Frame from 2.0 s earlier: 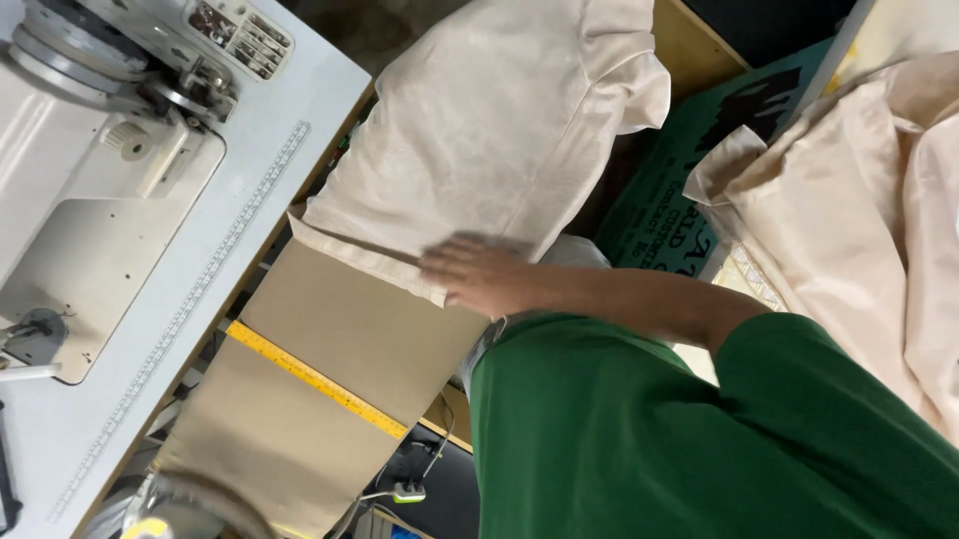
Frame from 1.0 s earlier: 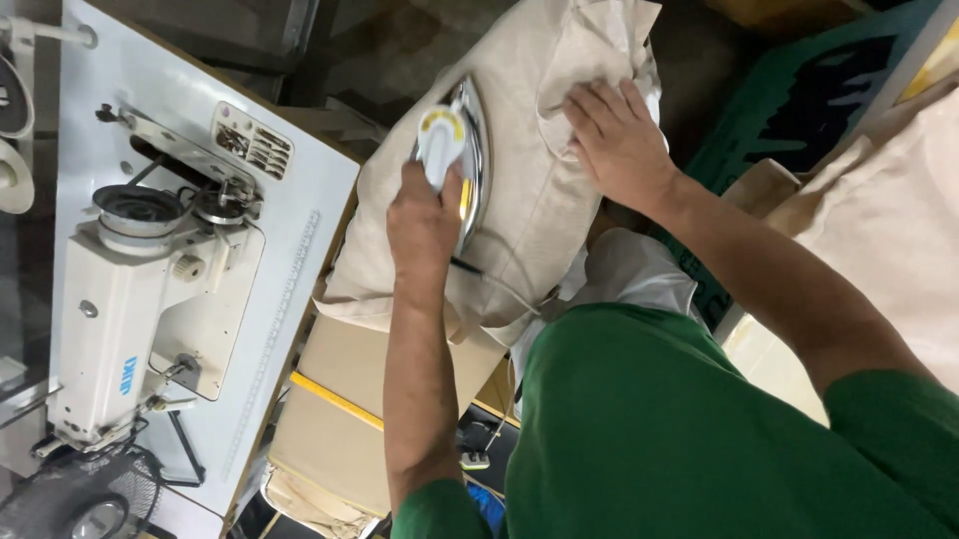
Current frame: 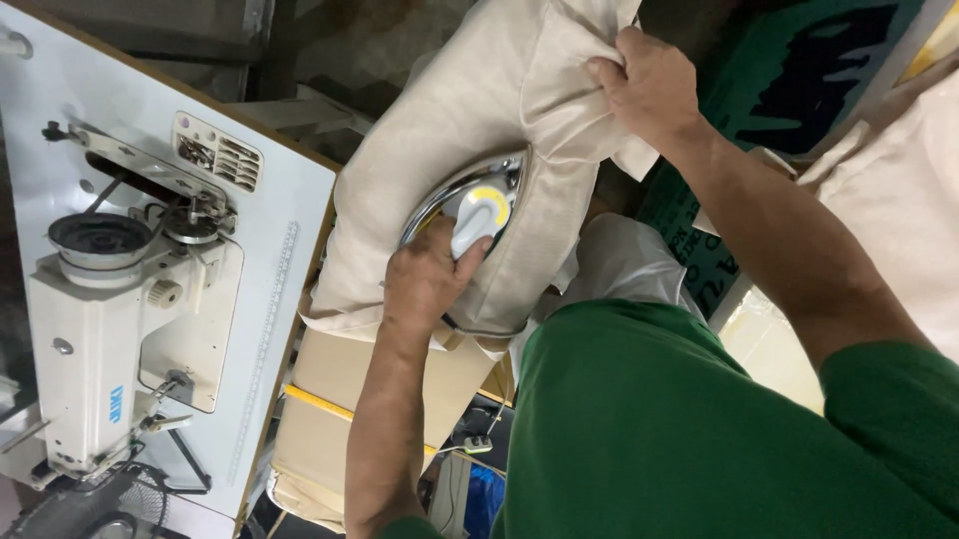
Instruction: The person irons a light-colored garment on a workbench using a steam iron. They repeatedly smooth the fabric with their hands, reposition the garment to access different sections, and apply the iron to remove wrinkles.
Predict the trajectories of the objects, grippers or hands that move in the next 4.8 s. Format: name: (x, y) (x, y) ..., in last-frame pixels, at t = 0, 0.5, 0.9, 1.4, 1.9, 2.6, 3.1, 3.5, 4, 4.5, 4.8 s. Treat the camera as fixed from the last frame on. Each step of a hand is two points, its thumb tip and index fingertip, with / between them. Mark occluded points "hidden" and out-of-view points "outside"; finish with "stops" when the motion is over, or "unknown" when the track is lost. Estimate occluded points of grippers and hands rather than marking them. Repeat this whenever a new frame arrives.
white and chrome iron: (465, 217) (463, 198) (465, 209) (475, 215) (474, 231) (469, 180) (461, 133) (468, 102) (473, 81) (456, 87) (469, 54)
cream satin garment: (487, 150) (489, 140) (488, 142) (490, 146) (493, 153) (510, 145) (513, 170) (508, 174) (511, 164) (520, 147) (529, 134)
left hand: (486, 242)/(450, 230) (487, 222)/(449, 206) (487, 234)/(450, 221) (499, 246)/(459, 227) (500, 253)/(461, 239) (487, 205)/(441, 199) (479, 162)/(431, 150) (487, 136)/(437, 120) (493, 107)/(435, 101) (473, 119)/(414, 100) (485, 88)/(425, 84)
right hand: (594, 59)/(627, 67) (590, 40)/(619, 34) (586, 47)/(615, 21) (577, 46)/(620, 38) (582, 41)/(619, 30) (596, 53)/(627, 51) (606, 64)/(636, 81) (587, 24)/(611, 53) (619, 8)/(642, 37) (573, 9)/outside (597, 8)/outside

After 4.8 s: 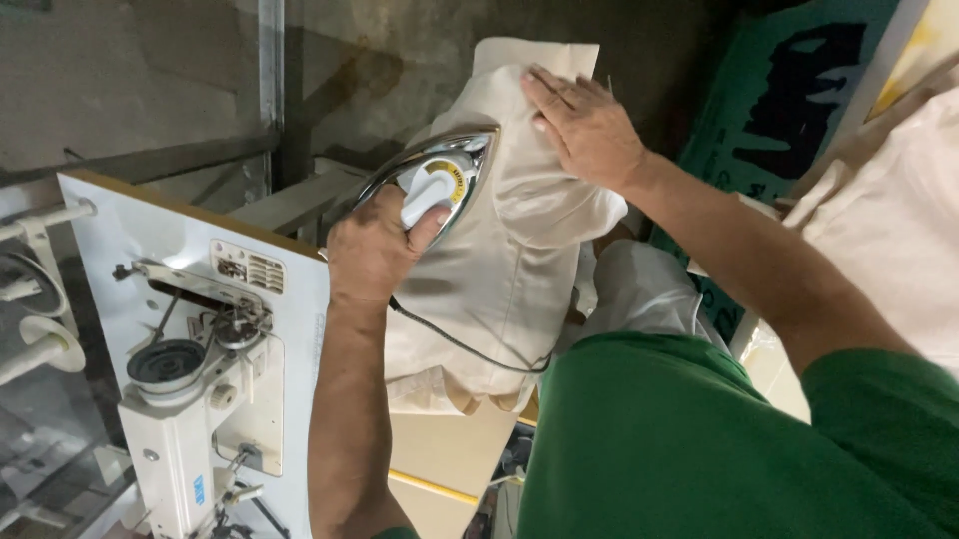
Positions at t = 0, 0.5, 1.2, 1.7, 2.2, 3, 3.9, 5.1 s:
white and chrome iron: (427, 186) (468, 113) (492, 104) (489, 105) (467, 144) (445, 277) (471, 148) (409, 515)
cream satin garment: (494, 240) (500, 228) (497, 230) (499, 235) (493, 235) (479, 230) (497, 240) (471, 228)
left hand: (445, 214)/(394, 216) (482, 132)/(425, 126) (504, 125)/(451, 112) (498, 120)/(441, 119) (480, 161)/(424, 159) (469, 303)/(426, 293) (486, 162)/(431, 163) (405, 520)/(412, 523)
right hand: (539, 120)/(526, 88) (564, 126)/(555, 96) (568, 136)/(550, 131) (570, 141)/(564, 127) (580, 159)/(607, 185) (529, 123)/(513, 80) (576, 152)/(595, 172) (525, 187)/(515, 177)

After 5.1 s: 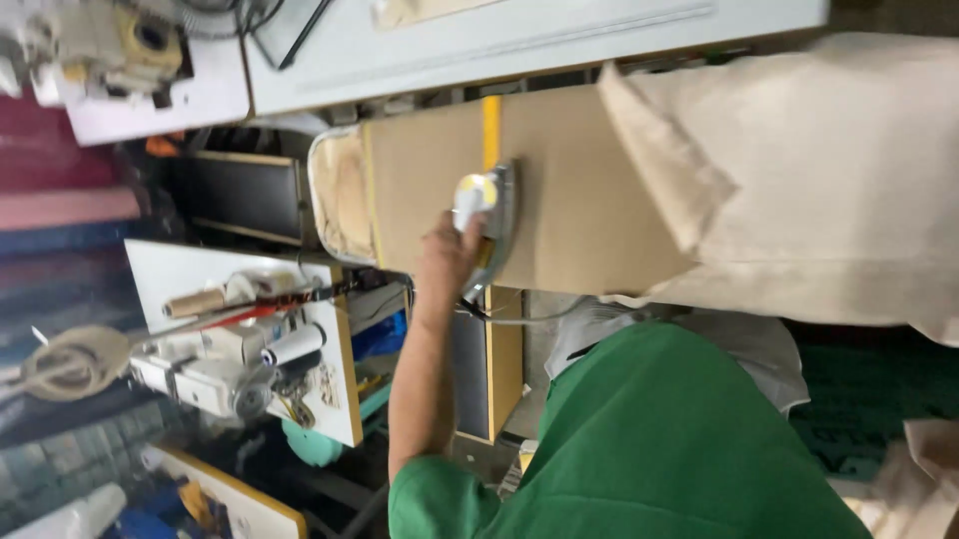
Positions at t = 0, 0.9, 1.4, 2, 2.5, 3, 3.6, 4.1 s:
cream satin garment: (802, 187) (802, 187) (802, 187) (807, 160) (900, 178) outside outside outside
right hand: (908, 217)/(909, 201) (924, 332)/(939, 341) outside outside outside unknown

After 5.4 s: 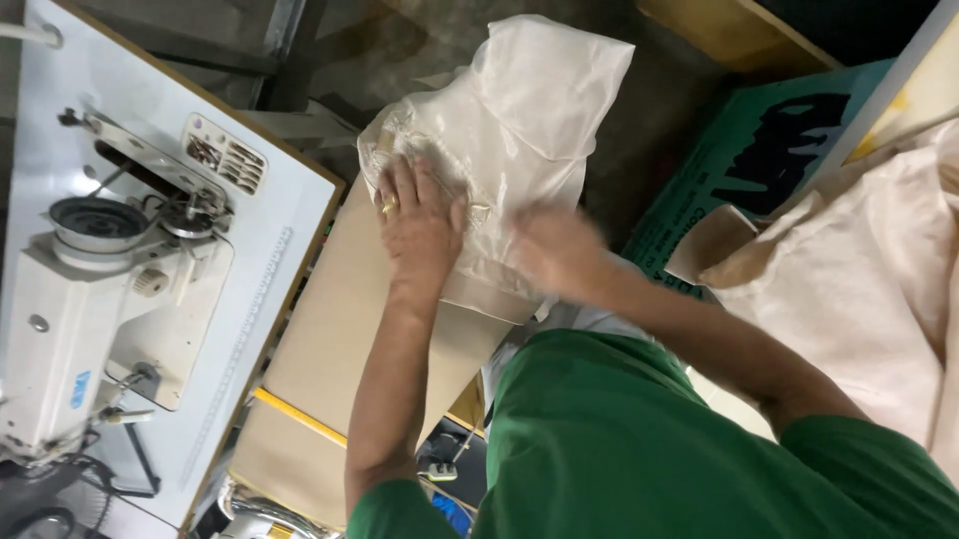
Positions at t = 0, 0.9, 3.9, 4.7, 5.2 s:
white and chrome iron: (264, 518) (264, 518) (233, 464) (521, 44) (502, 77)
cream satin garment: (502, 165) (498, 154) (495, 133) (538, 143) (555, 138)
left hand: (457, 197)/(415, 160) (472, 147)/(423, 114) (260, 454)/(224, 436) (549, 68)/(490, 48) (530, 99)/(475, 75)
right hand: (512, 255)/(504, 216) (523, 93)/(541, 31) (486, 222)/(486, 191) (615, 78)/(613, 59) (622, 18)/(604, 31)

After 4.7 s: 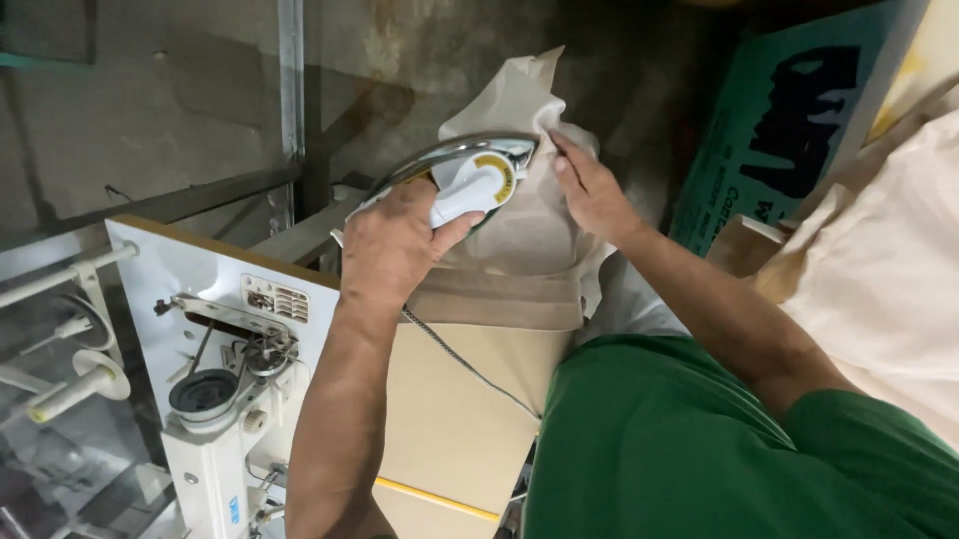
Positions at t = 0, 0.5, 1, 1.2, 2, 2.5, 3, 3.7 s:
white and chrome iron: (450, 186) (458, 184) (447, 188) (470, 166) (386, 201) (409, 190) (438, 188) (424, 194)
cream satin garment: (517, 217) (533, 202) (527, 182) (529, 183) (502, 191) (497, 191) (518, 181) (511, 184)
left hand: (476, 212)/(420, 210) (476, 226)/(420, 224) (475, 240)/(421, 240) (493, 219)/(440, 218) (404, 244)/(357, 234) (427, 240)/(373, 227) (463, 236)/(415, 237) (448, 239)/(396, 235)
right hand: (560, 157)/(556, 132) (543, 110)/(540, 106) (504, 111)/(510, 127) (507, 109)/(516, 126) (511, 101)/(506, 79) (501, 144)/(491, 110) (520, 127)/(507, 111) (527, 118)/(514, 104)

